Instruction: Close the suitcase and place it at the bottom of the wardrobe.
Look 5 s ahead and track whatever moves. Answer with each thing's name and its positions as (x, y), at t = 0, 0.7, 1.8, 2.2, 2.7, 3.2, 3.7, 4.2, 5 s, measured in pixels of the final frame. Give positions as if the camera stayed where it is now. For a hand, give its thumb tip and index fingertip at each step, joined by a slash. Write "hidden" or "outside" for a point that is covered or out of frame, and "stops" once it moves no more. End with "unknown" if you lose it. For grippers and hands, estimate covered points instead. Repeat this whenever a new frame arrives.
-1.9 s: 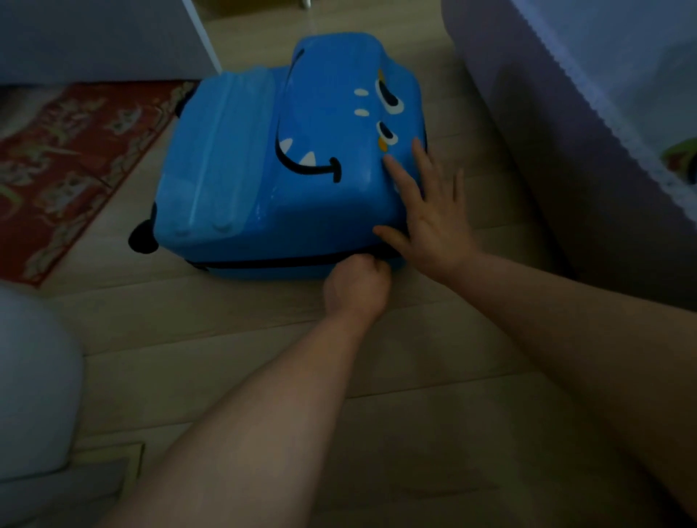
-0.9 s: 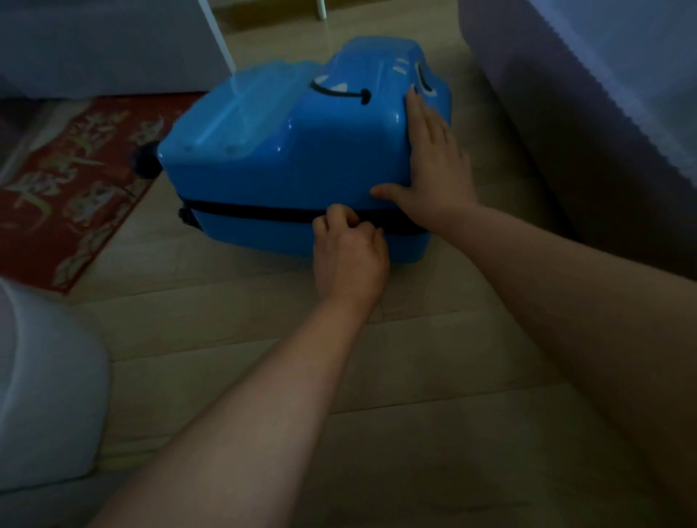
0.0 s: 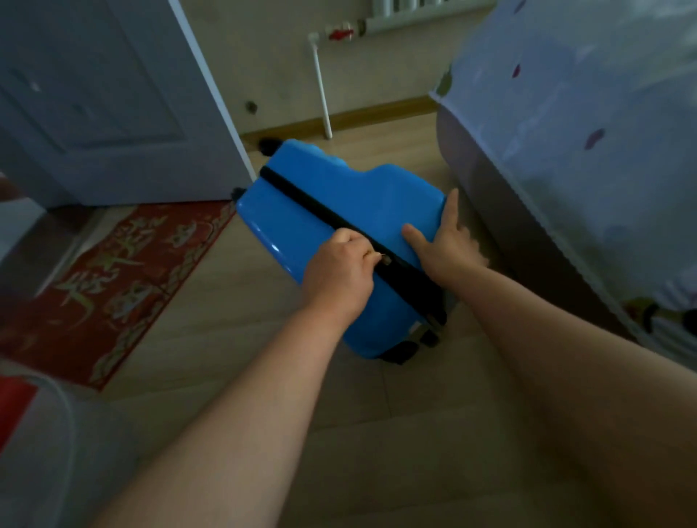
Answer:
blue cartoon-face suitcase: (351, 234) (395, 234) (392, 232) (378, 240) (314, 291) (332, 288) (345, 312) (391, 366) (387, 374)
left hand: (375, 248)/(367, 259) (405, 264)/(398, 266) (390, 235)/(378, 240) (337, 254)/(325, 264) (383, 363)/(388, 360) (256, 340)/(235, 328) (277, 377)/(276, 407) (245, 386)/(250, 378) (261, 408)/(269, 399)
right hand: (407, 223)/(456, 188) (417, 249)/(437, 224) (409, 257)/(418, 239) (433, 240)/(461, 237) (373, 280)/(339, 236) (340, 327)/(323, 307) (350, 314)/(342, 302) (287, 353)/(284, 335) (301, 471)/(271, 389)

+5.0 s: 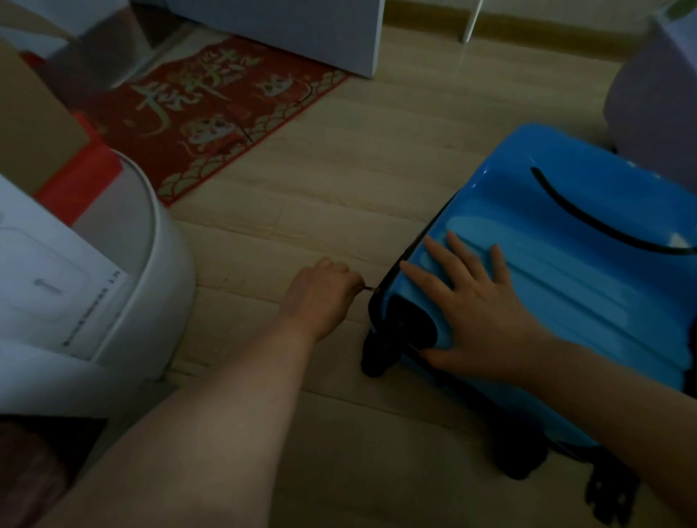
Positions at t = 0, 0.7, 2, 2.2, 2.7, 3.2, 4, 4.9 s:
blue cartoon-face suitcase: (550, 294) (523, 254) (524, 237) (526, 235) (521, 222) (512, 213) (490, 201) (463, 185)
left hand: (361, 279)/(364, 276) (324, 270)/(330, 269) (352, 267)/(353, 273) (355, 272)/(352, 274) (348, 258)/(348, 258) (340, 262)/(341, 260) (370, 279)/(374, 276) (355, 272)/(359, 264)
right hand: (413, 352)/(403, 260) (384, 250)/(392, 175) (437, 322)/(427, 235) (440, 305)/(427, 231) (453, 327)/(444, 273) (516, 348)/(488, 337) (487, 325)/(457, 315) (414, 293)/(397, 227)

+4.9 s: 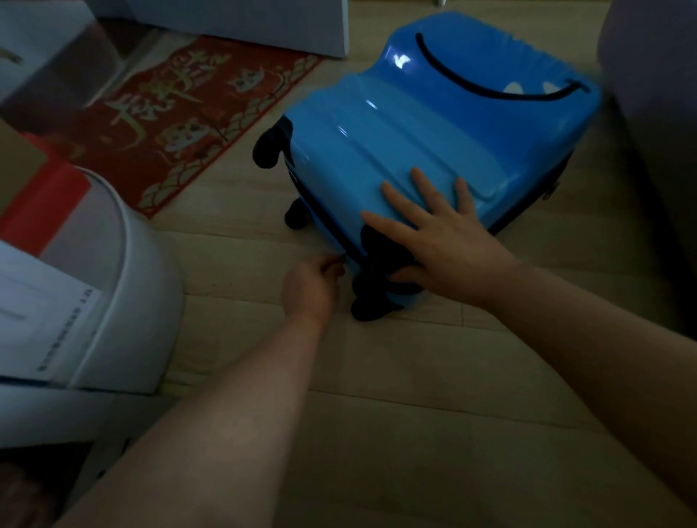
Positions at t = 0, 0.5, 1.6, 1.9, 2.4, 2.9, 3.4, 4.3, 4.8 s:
blue cartoon-face suitcase: (430, 152) (416, 139) (398, 159) (407, 156) (405, 173) (414, 174) (438, 170) (438, 155) (462, 173)
left hand: (336, 262)/(341, 253) (313, 268)/(322, 257) (336, 272)/(340, 281) (336, 271)/(344, 287) (446, 278)/(442, 287) (462, 289)/(451, 295) (509, 163)/(483, 205) (459, 158)/(414, 143) (432, 229)/(405, 213)
right hand: (395, 277)/(366, 208) (314, 224)/(305, 160) (436, 215)/(427, 156) (464, 204)/(494, 120) (526, 182)/(533, 143) (545, 221)/(544, 181) (547, 259)/(549, 243) (525, 251)/(516, 235) (539, 331)/(537, 321)

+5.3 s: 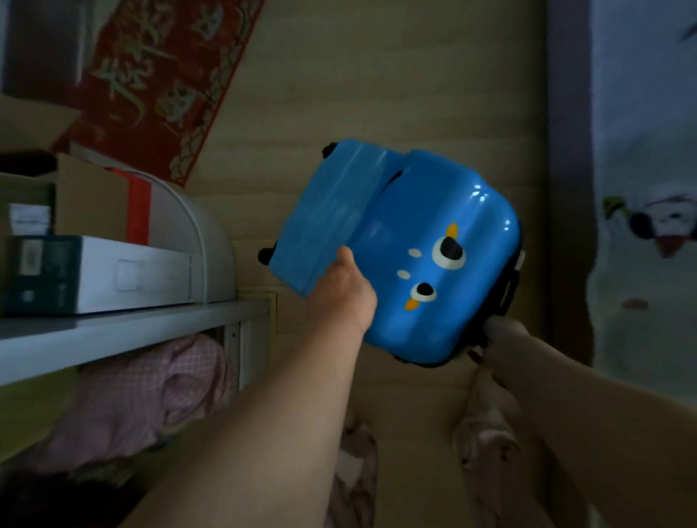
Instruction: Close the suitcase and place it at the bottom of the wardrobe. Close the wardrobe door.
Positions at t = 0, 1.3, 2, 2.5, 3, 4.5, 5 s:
blue cartoon-face suitcase: (397, 250) (351, 521) outside outside outside outside outside
left hand: (351, 276)/(347, 263) (296, 501)/(290, 424) outside outside outside unknown
right hand: (490, 328)/(480, 323) (370, 470)/(343, 426) outside/(226, 503) outside outside outside outside

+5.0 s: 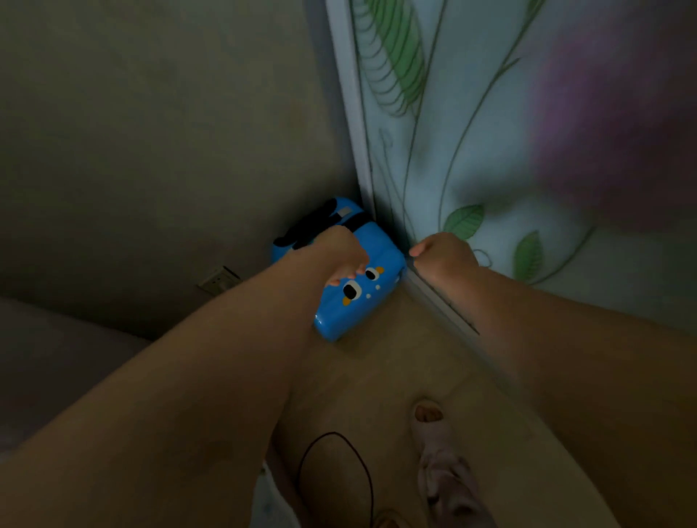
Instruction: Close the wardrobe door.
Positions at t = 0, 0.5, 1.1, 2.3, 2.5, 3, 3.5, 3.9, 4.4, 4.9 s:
left hand: (364, 260)/(367, 263) outside unknown
right hand: (424, 255)/(411, 257) outside unknown

